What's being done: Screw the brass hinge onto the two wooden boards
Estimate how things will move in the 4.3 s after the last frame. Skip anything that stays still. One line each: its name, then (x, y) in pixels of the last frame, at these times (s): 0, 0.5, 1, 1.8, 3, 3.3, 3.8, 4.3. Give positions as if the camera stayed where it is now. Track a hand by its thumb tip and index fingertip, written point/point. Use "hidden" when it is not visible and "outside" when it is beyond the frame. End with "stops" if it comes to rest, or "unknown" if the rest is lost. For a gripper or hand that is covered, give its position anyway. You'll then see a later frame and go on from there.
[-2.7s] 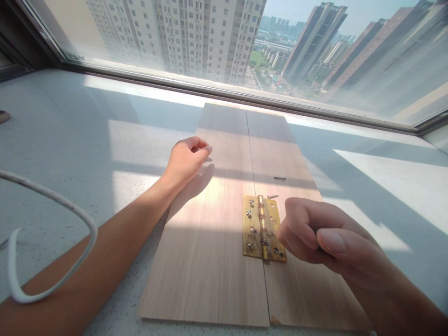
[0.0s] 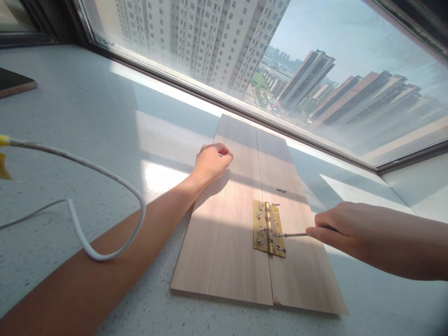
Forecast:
black-handled screwdriver: (311, 239) (310, 240) (307, 229) (309, 237) (308, 234) (311, 233) (310, 238) hidden

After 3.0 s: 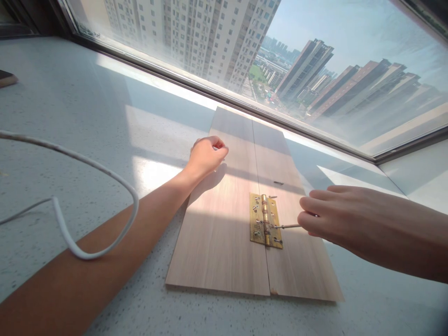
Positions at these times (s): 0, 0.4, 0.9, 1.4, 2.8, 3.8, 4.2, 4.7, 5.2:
black-handled screwdriver: (305, 225) (309, 224) (308, 229) hidden (346, 226) (326, 213) (328, 239) (327, 252) (322, 256)
small metal screw: (277, 227) (277, 227) (277, 227) hidden hidden (283, 190) stops
left hand: (226, 149)/(225, 152) (225, 149)/(225, 152) (225, 149)/(225, 152) (225, 149)/(225, 152) (286, 231)/(278, 228) (245, 168)/(229, 180) (241, 178)/(220, 184) (239, 182)/(220, 186) (351, 285)/(385, 266)
right hand: (315, 225)/(323, 239) (300, 224)/(338, 237) (320, 231)/(324, 247) unknown

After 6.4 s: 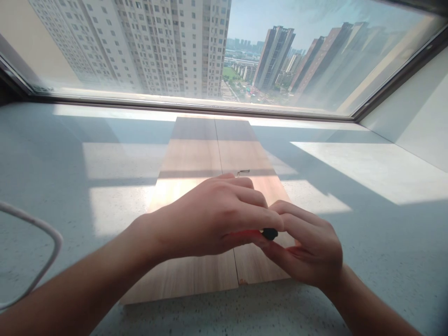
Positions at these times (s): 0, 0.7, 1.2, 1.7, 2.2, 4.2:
black-handled screwdriver: (267, 232) (264, 226) (266, 231) (263, 243) (270, 245) hidden
left hand: (272, 237)/(277, 236) (269, 227)/(256, 228) (274, 232)/(264, 235) (272, 246)/(272, 239) (268, 238)/(267, 245) (284, 236)/(254, 250)
right hand: (258, 237)/(264, 237) (255, 233)/(259, 225) (255, 237)/(256, 236) (261, 246)/(249, 243) (261, 244)/(254, 245) unknown

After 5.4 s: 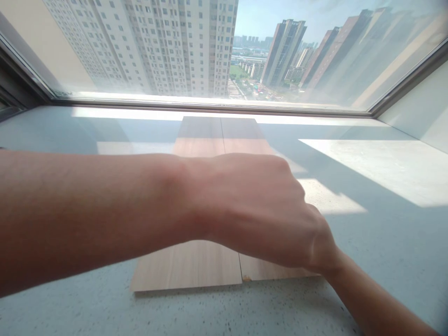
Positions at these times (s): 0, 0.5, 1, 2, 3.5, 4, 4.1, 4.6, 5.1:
black-handled screwdriver: hidden hidden hidden hidden hidden hidden hidden (280, 226) (268, 228)
left hand: (301, 240)/(261, 247) (283, 214)/(265, 229) unknown

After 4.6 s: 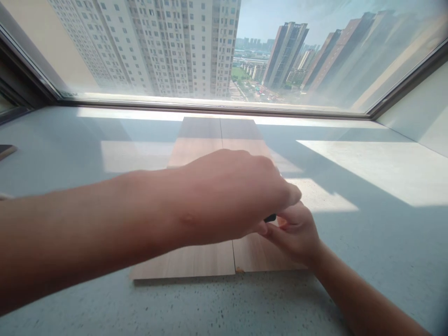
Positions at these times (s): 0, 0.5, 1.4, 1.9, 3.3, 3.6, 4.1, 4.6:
black-handled screwdriver: (270, 218) (259, 220) (240, 223) (215, 216) (193, 223) stops
small metal screw: hidden hidden hidden hidden (244, 220) (244, 217) (247, 176) (243, 177)
left hand: (253, 213)/(254, 217) (262, 206)/(251, 212) (260, 210)/(235, 205) (219, 190)/(183, 207) (194, 202)/(176, 223) stops
right hand: (251, 224)/(252, 223) (257, 221)/(252, 222) (250, 220)/(248, 202) (243, 221)/(256, 224) (256, 220)/(252, 229) (256, 212)/(257, 223) (252, 173)/(252, 173) (250, 181)/(249, 180)

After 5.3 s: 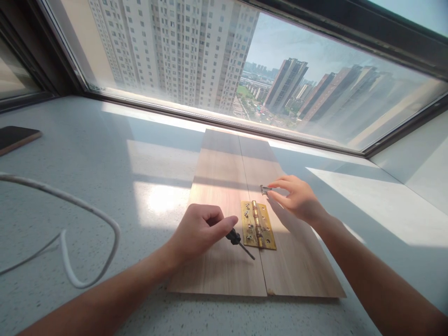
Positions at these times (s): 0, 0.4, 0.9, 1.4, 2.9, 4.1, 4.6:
black-handled screwdriver: (234, 237) (252, 213) (265, 182) (264, 185) (263, 188) (261, 194) (260, 195)
left hand: (236, 217)/(219, 235) (256, 203)/(237, 211) (270, 188)/(264, 183) (264, 186)/(270, 184) (270, 195)/(262, 195) (268, 200)/(262, 199) (261, 196)/(258, 200)
right hand: (271, 191)/(268, 191) (243, 219)/(246, 213) (257, 193)/(256, 185) (254, 197)/(254, 192) (260, 191)/(282, 207) (267, 198)/(271, 202) (262, 191)/(278, 202)

